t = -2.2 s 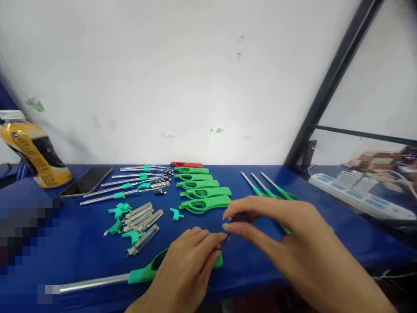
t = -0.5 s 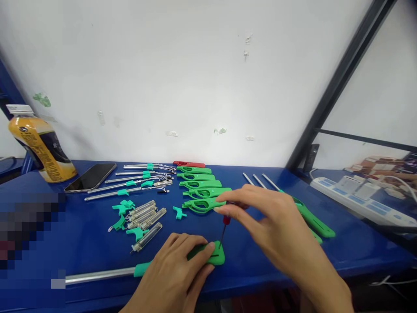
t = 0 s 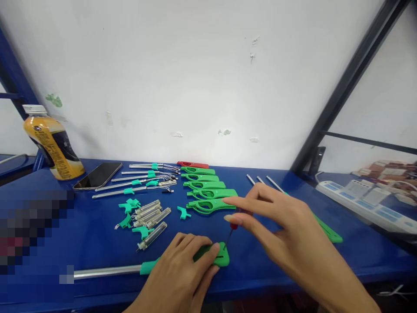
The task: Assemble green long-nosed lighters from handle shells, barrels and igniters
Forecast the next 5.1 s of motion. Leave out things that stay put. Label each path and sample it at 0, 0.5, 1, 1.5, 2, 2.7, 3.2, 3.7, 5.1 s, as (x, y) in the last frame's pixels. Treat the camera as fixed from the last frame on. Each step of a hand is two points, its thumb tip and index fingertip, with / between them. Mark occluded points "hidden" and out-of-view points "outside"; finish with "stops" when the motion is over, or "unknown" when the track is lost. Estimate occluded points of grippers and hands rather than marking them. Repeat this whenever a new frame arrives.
small screwdriver with red and blue handle: (233, 228) (236, 230) (235, 234) (237, 228) (233, 235) (231, 230) (234, 234) (234, 232) (225, 214)
right hand: (232, 212)/(220, 207) (241, 212)/(227, 210) (225, 218)/(236, 226) (223, 197)/(247, 222) (233, 214)/(230, 224) (245, 217)/(218, 205) (214, 223)/(250, 228) (212, 213)/(228, 220) (219, 201)/(246, 222)

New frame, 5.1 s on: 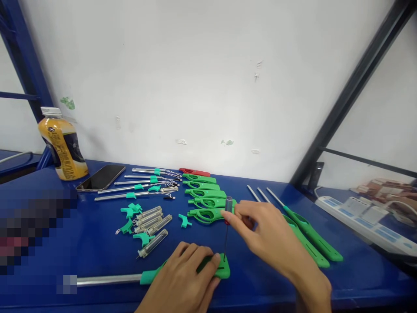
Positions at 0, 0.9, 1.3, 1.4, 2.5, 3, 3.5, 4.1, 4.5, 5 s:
small screwdriver with red and blue handle: (227, 224) (233, 233) (240, 234) (252, 223) hidden hidden (223, 239) stops
green long-nosed lighter: (153, 276) (153, 276) (154, 277) (154, 276) (164, 264) (183, 240) (254, 195) (258, 211) stops
right hand: (223, 211)/(249, 234) (226, 224)/(226, 218) (229, 224)/(243, 231) (240, 218)/(253, 222) (202, 250)/(198, 271) (207, 251)/(206, 240) (260, 193)/(255, 191) (255, 217)/(258, 213) (246, 212)/(243, 205) (224, 225)/(221, 214)

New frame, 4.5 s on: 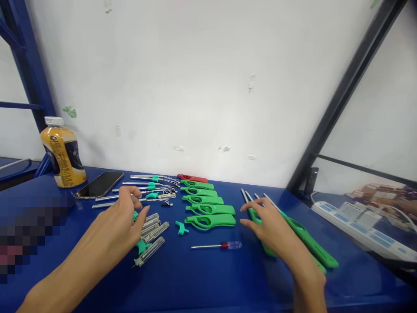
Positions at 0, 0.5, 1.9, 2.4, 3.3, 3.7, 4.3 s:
green handle shell, hollow inner half: (210, 224) (212, 226) (198, 270) (198, 270) (197, 269) (196, 288) (197, 291)
green handle shell, smooth cover half: (212, 220) (213, 223) (214, 240) (225, 230) stops
metal barrel with teal collar and wires: (128, 202) (130, 202) (131, 203) (132, 202) (120, 238) hidden hidden
left hand: (147, 204)/(138, 199) (142, 197)/(139, 187) (134, 202)/(132, 199) (138, 204)/(139, 194) (130, 238)/(131, 231) unknown
right hand: (243, 219)/(241, 211) (222, 232)/(219, 221) (224, 247)/(219, 239) (224, 234)/(219, 222) (212, 290)/(206, 275) (213, 294)/(212, 286) (211, 292)/(211, 286)

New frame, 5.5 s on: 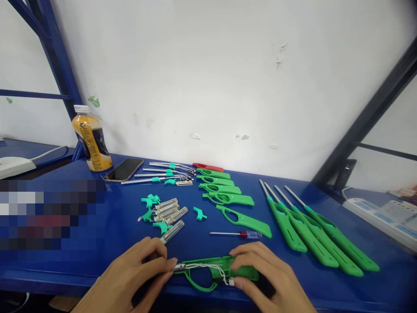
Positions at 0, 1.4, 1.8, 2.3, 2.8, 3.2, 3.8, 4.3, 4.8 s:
metal barrel with teal collar and wires: (155, 270) (155, 266) (161, 259) (164, 258) (164, 258) (163, 257) (163, 257) (163, 257) (165, 254)
teal plastic trigger: (162, 227) (162, 227) (162, 227) (164, 226) (194, 252) (209, 266) (213, 266) stops
left hand: (169, 270)/(175, 274) (165, 267)/(183, 260) (169, 262)/(182, 250) (164, 219)/(161, 223) (176, 241)/(187, 244) (183, 256)/(206, 256) (186, 254)/(210, 256) (186, 254)/(211, 258) (191, 249)/(210, 257)
right hand: (232, 276)/(234, 276) (232, 269)/(228, 271) (229, 268)/(225, 270) (228, 268)/(224, 266) (228, 267)/(225, 268) (227, 267)/(226, 270) (228, 265)/(227, 271) (226, 267)/(225, 271) (225, 268)/(224, 270)

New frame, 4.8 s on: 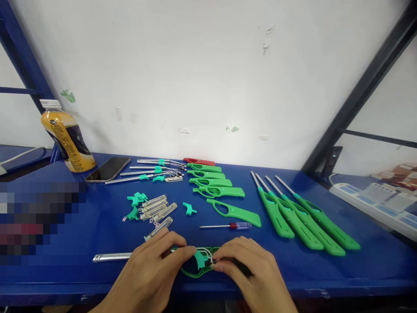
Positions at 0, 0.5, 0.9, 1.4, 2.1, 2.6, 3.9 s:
metal barrel with teal collar and wires: (151, 254) (153, 251) stops
right hand: (213, 261)/(213, 264) (216, 257)/(214, 262) (217, 257)/(214, 262) (219, 257)/(213, 260) (216, 246)/(210, 251) (216, 242)/(211, 253) (217, 259)/(215, 261)

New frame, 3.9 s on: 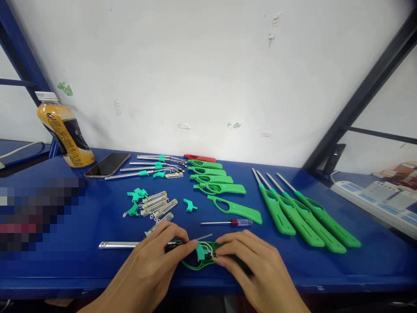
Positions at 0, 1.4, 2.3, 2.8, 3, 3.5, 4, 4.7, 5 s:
left hand: (175, 242)/(199, 244) (193, 250)/(206, 250) (197, 254)/(204, 252) (189, 256)/(205, 247) (176, 252)/(199, 246) (177, 248)/(195, 246) (182, 251)/(197, 251) (182, 250)/(198, 251) (167, 224)/(179, 221)
right hand: (218, 255)/(216, 258) (215, 252)/(217, 260) (217, 259)/(218, 267) (220, 265)/(217, 268) (220, 264)/(215, 261) (214, 239)/(205, 238) (217, 246)/(203, 245) (219, 244)/(201, 242) (219, 235)/(208, 230)

